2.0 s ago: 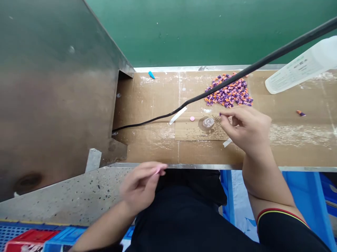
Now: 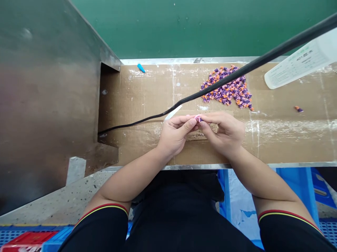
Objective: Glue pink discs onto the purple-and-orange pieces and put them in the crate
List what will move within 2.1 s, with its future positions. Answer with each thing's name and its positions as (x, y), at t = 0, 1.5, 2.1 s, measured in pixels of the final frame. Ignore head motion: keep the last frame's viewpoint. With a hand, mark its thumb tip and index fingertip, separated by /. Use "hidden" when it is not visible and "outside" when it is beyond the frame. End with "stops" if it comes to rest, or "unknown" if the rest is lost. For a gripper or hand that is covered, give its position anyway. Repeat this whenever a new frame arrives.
pink disc: (197, 118) (223, 102) (273, 147)
purple-and-orange piece: (200, 119) (226, 102) (277, 148)
left hand: (200, 120)/(198, 118) (192, 122)/(197, 114) (192, 123)/(195, 121)
right hand: (200, 122)/(197, 121) (223, 108)/(220, 106) (272, 150)/(271, 149)

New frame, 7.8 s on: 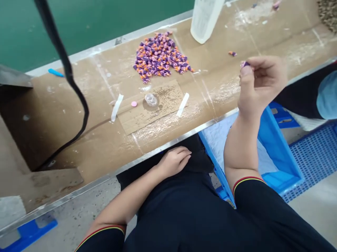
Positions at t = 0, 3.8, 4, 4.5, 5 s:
pink disc: hidden (67, 225) (106, 149) (119, 98) (113, 101)
purple-and-orange piece: hidden (142, 87) (139, 72) (125, 93) (123, 95)
left hand: (190, 156)/(192, 154) (82, 217)/(73, 217) (117, 156)/(91, 150) (120, 97)/(121, 90) (121, 108)/(114, 97)
right hand: (243, 67)/(239, 64) (146, 79)/(143, 84) (141, 77)/(140, 77) (126, 95)/(124, 96) (117, 95)/(129, 97)

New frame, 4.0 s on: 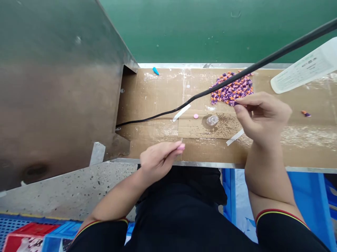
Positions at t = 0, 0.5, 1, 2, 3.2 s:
pink disc: (181, 147) (204, 112) (202, 114) (198, 115) (206, 116)
purple-and-orange piece: (235, 103) (215, 113) (212, 113) (202, 116) (208, 118)
left hand: (179, 154)/(182, 146) (207, 113)/(209, 107) (201, 119)/(211, 114) (199, 114)/(198, 117) (204, 124)/(208, 116)
right hand: (233, 106)/(233, 107) (215, 115)/(213, 114) (212, 113)/(211, 114) (202, 118)/(199, 119) (205, 120)/(205, 120)

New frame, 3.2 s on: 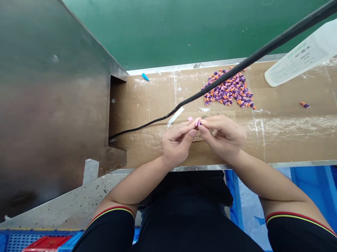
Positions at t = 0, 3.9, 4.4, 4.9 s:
purple-and-orange piece: hidden (208, 101) (212, 119) (210, 117)
right hand: (197, 126)/(197, 127) (211, 100)/(207, 103) (216, 119)/(210, 123) (213, 119)/(211, 123)

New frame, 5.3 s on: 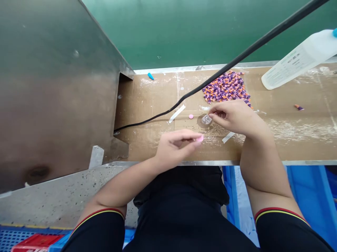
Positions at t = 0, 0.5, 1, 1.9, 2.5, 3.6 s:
pink disc: (200, 139) (196, 116) (194, 113) (191, 115) (194, 115) (215, 145)
purple-and-orange piece: (209, 114) (205, 114) (201, 111) (194, 116) (195, 116) (218, 146)
left hand: (203, 144)/(205, 139) (200, 117)/(198, 113) (193, 116)/(197, 114) (192, 115)/(193, 115) (195, 120)/(194, 115) (192, 134)/(199, 121)
right hand: (212, 115)/(209, 119) (203, 116)/(199, 114) (199, 111)/(198, 110) (195, 117)/(193, 119) (196, 117)/(195, 118) (224, 146)/(213, 143)

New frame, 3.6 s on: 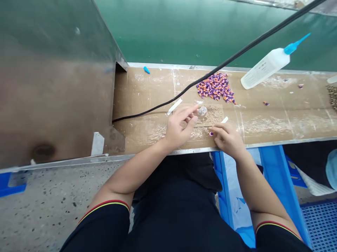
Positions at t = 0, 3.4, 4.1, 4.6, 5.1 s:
pink disc: hidden (158, 165) (199, 104) (195, 103) (193, 100)
purple-and-orange piece: hidden (211, 92) (205, 107) (205, 105) (206, 100)
left hand: (196, 118)/(202, 106) (153, 163)/(172, 151) (201, 101)/(200, 108) (197, 99)/(195, 106) (196, 95)/(194, 104)
right hand: (217, 133)/(209, 132) (211, 93)/(210, 94) (206, 107)/(204, 110) (206, 106)/(205, 108) (209, 102)/(207, 100)

